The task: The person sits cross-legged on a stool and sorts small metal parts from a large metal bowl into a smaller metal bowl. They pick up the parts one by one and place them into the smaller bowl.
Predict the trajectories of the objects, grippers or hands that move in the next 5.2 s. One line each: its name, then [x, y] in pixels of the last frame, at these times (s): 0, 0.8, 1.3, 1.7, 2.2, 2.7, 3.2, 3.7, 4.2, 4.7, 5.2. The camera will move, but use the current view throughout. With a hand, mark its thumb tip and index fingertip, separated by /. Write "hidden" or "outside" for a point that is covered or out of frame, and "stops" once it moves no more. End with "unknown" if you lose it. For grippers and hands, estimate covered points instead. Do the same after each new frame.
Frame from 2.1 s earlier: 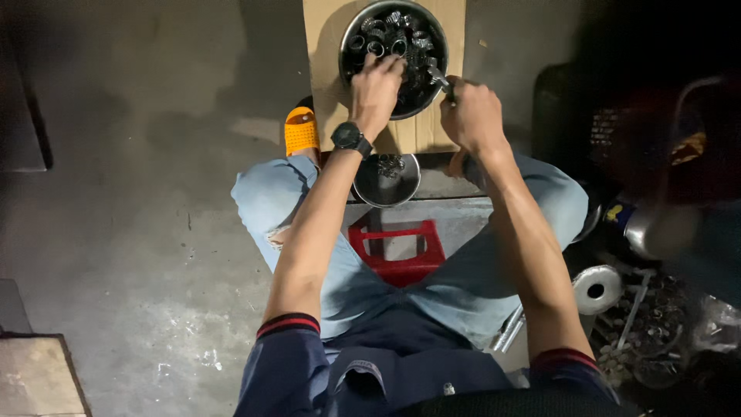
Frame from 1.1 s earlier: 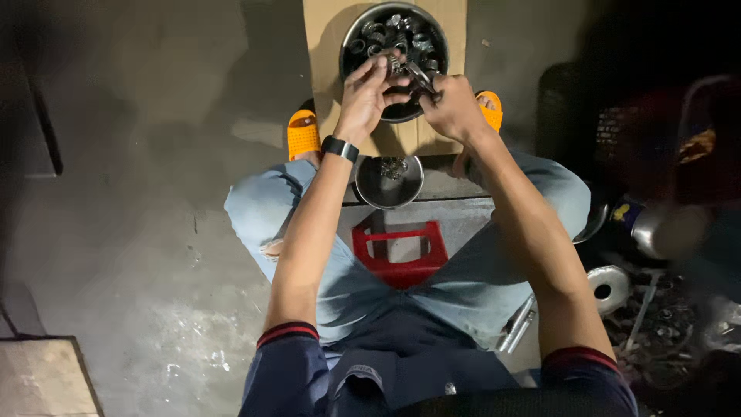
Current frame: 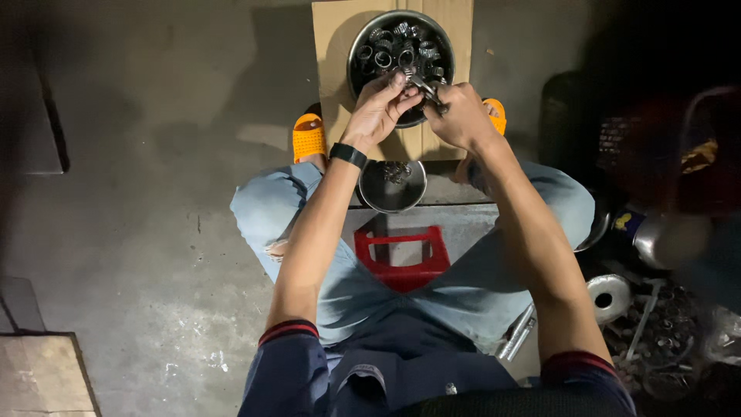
metal pliers: [428, 93] [429, 90] [429, 97] [427, 95] [424, 95] [423, 97] [424, 98] [446, 73] [463, 73] [474, 78] [487, 84]
small needle roller bearing: [408, 74] [407, 75] [411, 82] [410, 80] [406, 81] [403, 80] [403, 80] [396, 68] [390, 62] hidden hidden
left hand: [401, 78]/[407, 77] [407, 75]/[409, 69] [409, 84]/[410, 80] [404, 85]/[414, 70] [401, 83]/[411, 69] [400, 82]/[404, 82] [402, 84]/[405, 81] [396, 65]/[399, 59] [389, 57]/[393, 62] [406, 208]/[409, 206] [405, 206]/[411, 201]
right hand: [428, 102]/[439, 111] [423, 106]/[436, 112] [424, 110]/[440, 117] [431, 106]/[438, 110] [430, 108]/[430, 116] [432, 104]/[434, 109] [433, 103]/[437, 113] [454, 95]/[457, 95] [464, 91]/[466, 88] unknown

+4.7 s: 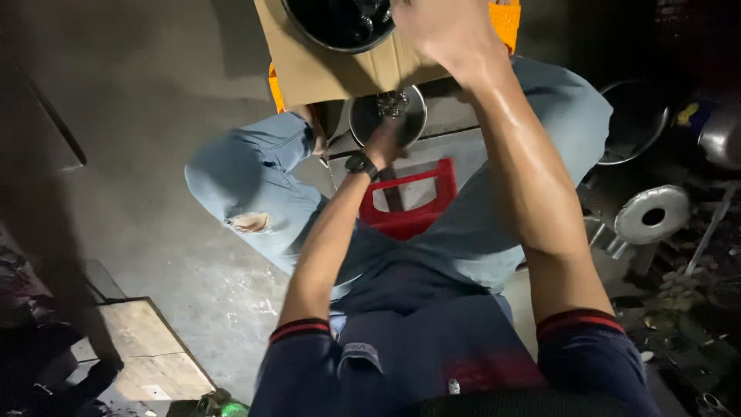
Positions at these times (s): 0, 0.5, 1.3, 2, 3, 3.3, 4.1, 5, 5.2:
metal pliers: outside outside outside outside stops
left hand: [403, 143]/[406, 140] [394, 142]/[401, 135] outside [349, 1]/outside outside outside outside outside outside

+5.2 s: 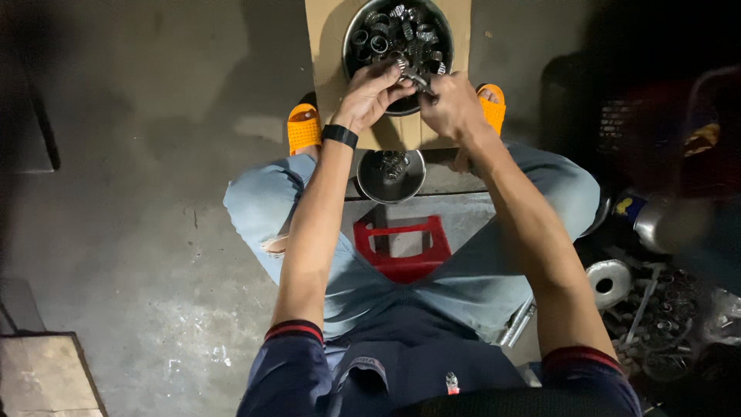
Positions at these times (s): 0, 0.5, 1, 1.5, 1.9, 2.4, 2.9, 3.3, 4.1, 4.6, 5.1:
right hand: [431, 98]/[433, 112] [427, 99]/[433, 112] [428, 100]/[428, 107] [426, 98]/[424, 100] [429, 99]/[427, 98] [429, 99]/[427, 98] [429, 99]/[428, 94] [431, 99]/[427, 100] stops

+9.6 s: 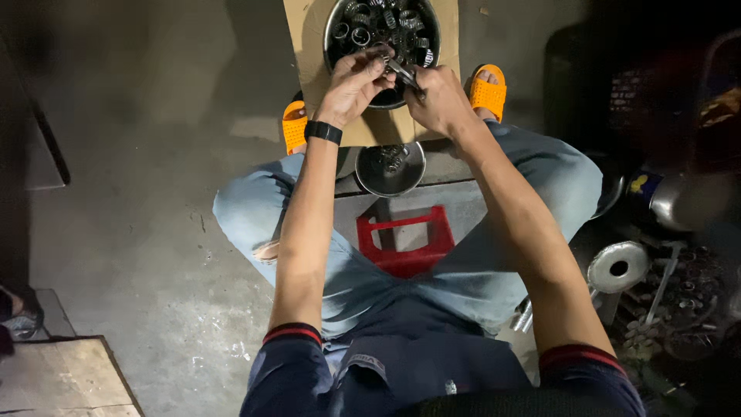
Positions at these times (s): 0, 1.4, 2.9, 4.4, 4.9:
metal pliers: [406, 76] [404, 79] [487, 31] [511, 64] [503, 35]
small needle roller bearing: [383, 58] [384, 64] [388, 37] hidden hidden
left hand: [383, 66]/[390, 53] [383, 68]/[386, 62] [392, 47]/[386, 26] [401, 182]/[403, 179] [293, 31]/[301, 36]
right hand: [412, 88]/[418, 90] [419, 88]/[415, 93] [482, 46]/[488, 58] [495, 46]/[499, 63] [497, 55]/[494, 42]

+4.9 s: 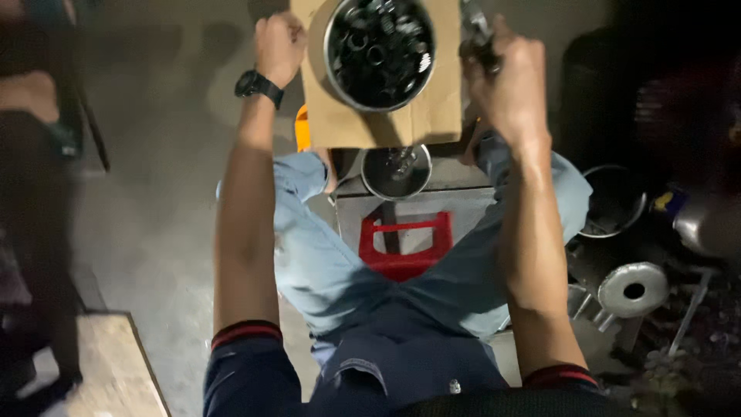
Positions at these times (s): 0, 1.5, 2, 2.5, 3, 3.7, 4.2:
metal pliers: [480, 37] [469, 34] [454, 43] hidden hidden [434, 72] [412, 76]
left hand: [296, 32]/[304, 36] [309, 20]/[308, 26] [299, 21]/[291, 14] [410, 202]/[416, 201] [413, 183]/[417, 179] [354, 56]/[354, 55] [381, 80]/[377, 56]
right hand: [475, 57]/[472, 44] [465, 44]/[463, 29] [451, 70]/[459, 65] unknown

